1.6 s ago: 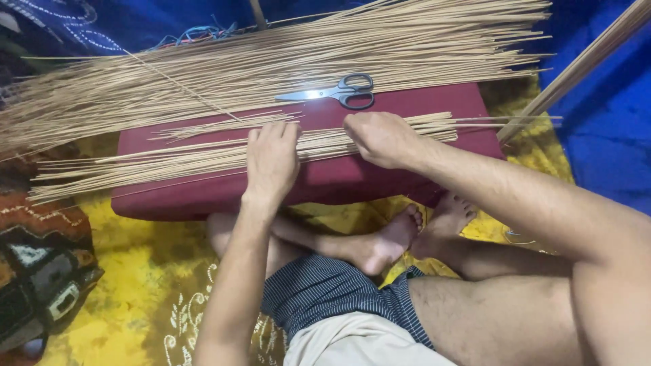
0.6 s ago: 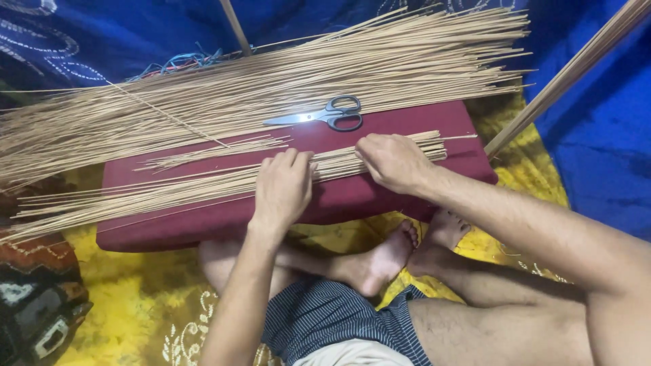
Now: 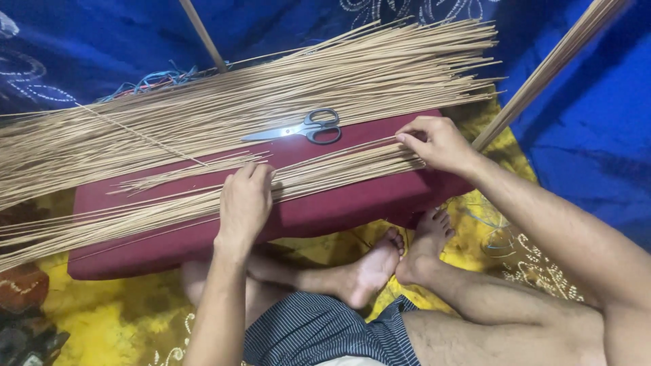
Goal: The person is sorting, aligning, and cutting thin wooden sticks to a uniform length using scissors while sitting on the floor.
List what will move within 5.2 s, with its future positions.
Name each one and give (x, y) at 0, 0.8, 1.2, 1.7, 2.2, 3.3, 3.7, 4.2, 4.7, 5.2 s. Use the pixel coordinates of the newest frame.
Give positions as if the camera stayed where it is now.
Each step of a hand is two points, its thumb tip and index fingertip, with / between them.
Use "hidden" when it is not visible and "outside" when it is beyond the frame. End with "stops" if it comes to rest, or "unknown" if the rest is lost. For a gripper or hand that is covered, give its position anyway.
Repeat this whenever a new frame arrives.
long thin wooden stick: hidden hidden hidden hidden hidden hidden hidden hidden (196, 138) (221, 158)
left hand: (270, 174)/(271, 175) (287, 173)/(286, 170) (286, 180)/(285, 178) (284, 178)/(286, 175) (250, 177)/(254, 173) (211, 172)/(216, 173) (187, 139)/(184, 136) (183, 132)/(179, 130) (187, 139)/(198, 134) (248, 155)/(258, 145)
right hand: (403, 141)/(400, 138) (421, 146)/(422, 136) (420, 148)/(421, 139) (424, 145)/(422, 139) (413, 135)/(411, 131) (283, 142)/(282, 130) (276, 134)/(280, 125) (275, 133)/(281, 124) (280, 123)/(279, 119) (290, 148)/(293, 146)

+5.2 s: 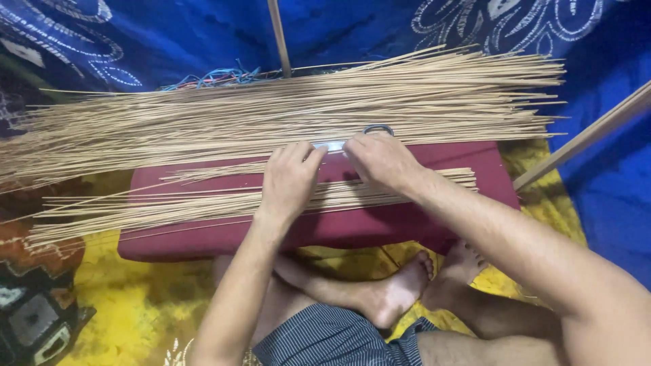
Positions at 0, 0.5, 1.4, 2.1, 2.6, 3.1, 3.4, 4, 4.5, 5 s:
long thin wooden stick: (285, 158) (287, 164) (319, 176) (319, 176) (326, 168) (323, 174) (323, 173) (323, 174) (325, 173) (338, 180)
left hand: (312, 159)/(324, 150) (292, 170)/(301, 164) (371, 166)/(381, 165) (368, 180)/(375, 170) (357, 169)/(372, 158) (369, 161)/(373, 164) (367, 161)/(366, 169) (366, 164)/(362, 175) (370, 164)/(368, 162) (393, 178)/(391, 176)
right hand: (350, 157)/(353, 155) (433, 153)/(438, 151) (468, 162)/(462, 153) (463, 174)/(464, 170) (477, 148)/(471, 142) (475, 136)/(491, 113) (477, 135)/(489, 115) (476, 137)/(489, 118) (483, 131)/(500, 111) (419, 182)/(414, 180)

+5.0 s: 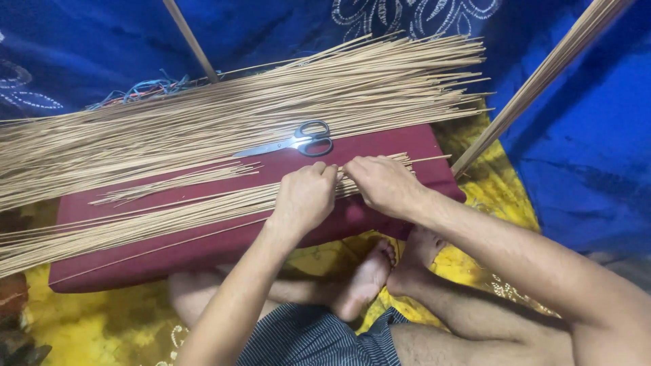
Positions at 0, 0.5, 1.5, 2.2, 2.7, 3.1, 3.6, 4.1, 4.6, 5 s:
black-handled scissors: (293, 141) (293, 141) (293, 141) (293, 141) (293, 141) (293, 141) (293, 141) (293, 144) (299, 149) (247, 171)
long thin wooden stick: (275, 185) (254, 173) (301, 180) (301, 183) (294, 182) (283, 186) (288, 188) (262, 192) (245, 204) (247, 204)
left hand: (330, 176)/(329, 174) (290, 172)/(289, 170) (298, 188)/(296, 186) (296, 188)/(293, 184) (233, 179)/(234, 173) (273, 184)/(269, 173) (212, 165)/(213, 144) (210, 177)/(214, 163) (208, 188)/(212, 173) (211, 191)/(217, 178)
right hand: (355, 177)/(351, 176) (357, 170)/(360, 170) (326, 188)/(325, 191) (318, 192)/(315, 194) (303, 184)/(296, 187) (297, 191)/(292, 193) (309, 191)/(300, 200) (320, 147)/(321, 137) (315, 162)/(317, 150) (248, 197)/(273, 171)

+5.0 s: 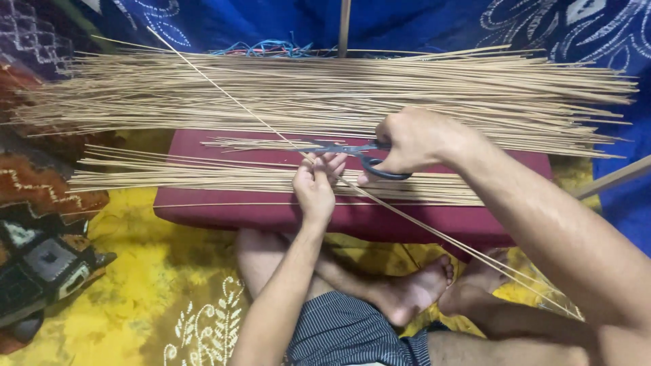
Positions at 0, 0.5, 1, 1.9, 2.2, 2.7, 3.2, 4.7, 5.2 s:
black-handled scissors: (358, 151) (356, 149) (359, 149) (358, 151) (361, 152) (416, 127) (434, 138) stops
long thin wooden stick: (344, 182) (350, 186) (353, 187) (356, 190) (358, 192) (417, 238) (427, 247) (493, 189) (480, 161)
left hand: (315, 161)/(323, 150) (329, 162)/(339, 154) (332, 162)/(342, 153) (332, 166)/(341, 156) (336, 166)/(347, 156) (332, 165)/(343, 153) (327, 160)/(336, 148) (392, 176)/(388, 172) (350, 167)/(348, 161)
right hand: (368, 177)/(394, 159) (374, 161)/(391, 148) (384, 159)/(395, 145) (376, 170)/(393, 148) (383, 166)/(396, 145) (430, 150)/(438, 133) (457, 159)/(460, 143) (415, 181)/(404, 182) (448, 164)/(444, 167)

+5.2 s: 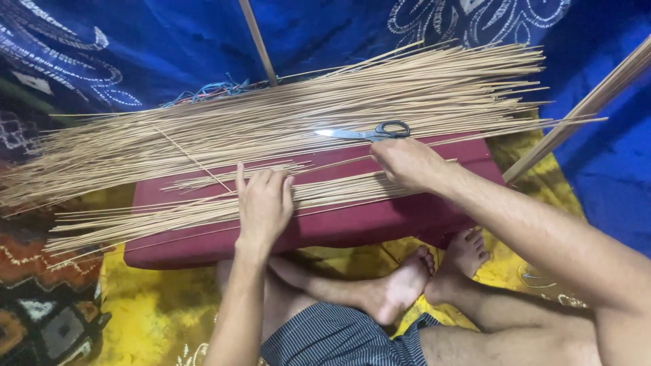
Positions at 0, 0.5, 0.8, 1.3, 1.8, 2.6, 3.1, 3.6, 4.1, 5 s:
long thin wooden stick: (407, 149) (345, 160) (331, 165) (298, 176) (298, 179) hidden hidden hidden hidden hidden
short wooden stick offcut: (194, 160) (194, 160) (194, 160) (194, 160) (194, 160) (194, 160) (194, 160) (194, 160) (194, 160) (237, 174)
left hand: (290, 180)/(289, 175) (286, 174)/(287, 171) (324, 173)/(322, 166) (312, 175)/(313, 175) (319, 178)/(323, 175) (316, 195)/(318, 185) (321, 204)/(320, 187) (282, 189)/(281, 184) (194, 193)/(199, 181) (184, 199)/(194, 190)
right hand: (383, 157)/(382, 161) (389, 159)/(384, 156) (388, 159)/(387, 155) (453, 149)/(452, 150) (459, 159)/(457, 161) (460, 180)/(459, 169) (468, 178)/(467, 171) (418, 149)/(420, 145) (249, 183)/(255, 182) (280, 178)/(288, 177)

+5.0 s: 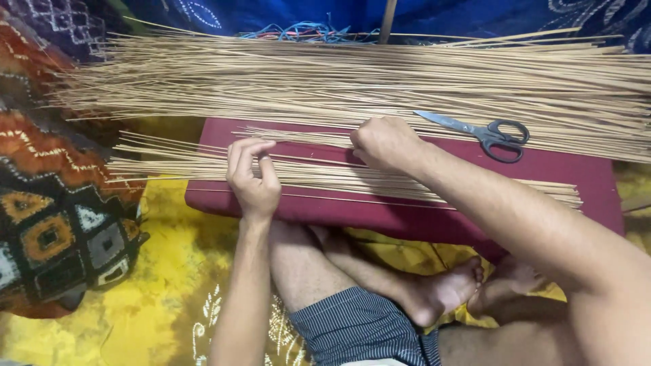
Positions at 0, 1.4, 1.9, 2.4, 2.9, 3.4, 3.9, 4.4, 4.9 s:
long thin wooden stick: hidden hidden hidden hidden hidden hidden (357, 104) (363, 134) (378, 152)
short wooden stick offcut: (315, 137) (331, 137) hidden hidden hidden hidden hidden hidden hidden
left hand: (263, 153)/(276, 147) (319, 162)/(315, 160) (343, 132)/(342, 127) (365, 125)/(367, 117) (366, 126)/(366, 126) (365, 117)/(364, 117) (353, 106)/(356, 106) (396, 141)/(408, 135) (437, 160)/(444, 151)
right hand: (358, 152)/(366, 152) (358, 192)/(362, 169) (433, 118)/(438, 112) (443, 127)/(442, 120) (443, 138)/(437, 127) (440, 151)/(437, 143) (457, 120)/(458, 119) (456, 142)/(461, 140) (475, 159)/(481, 158)

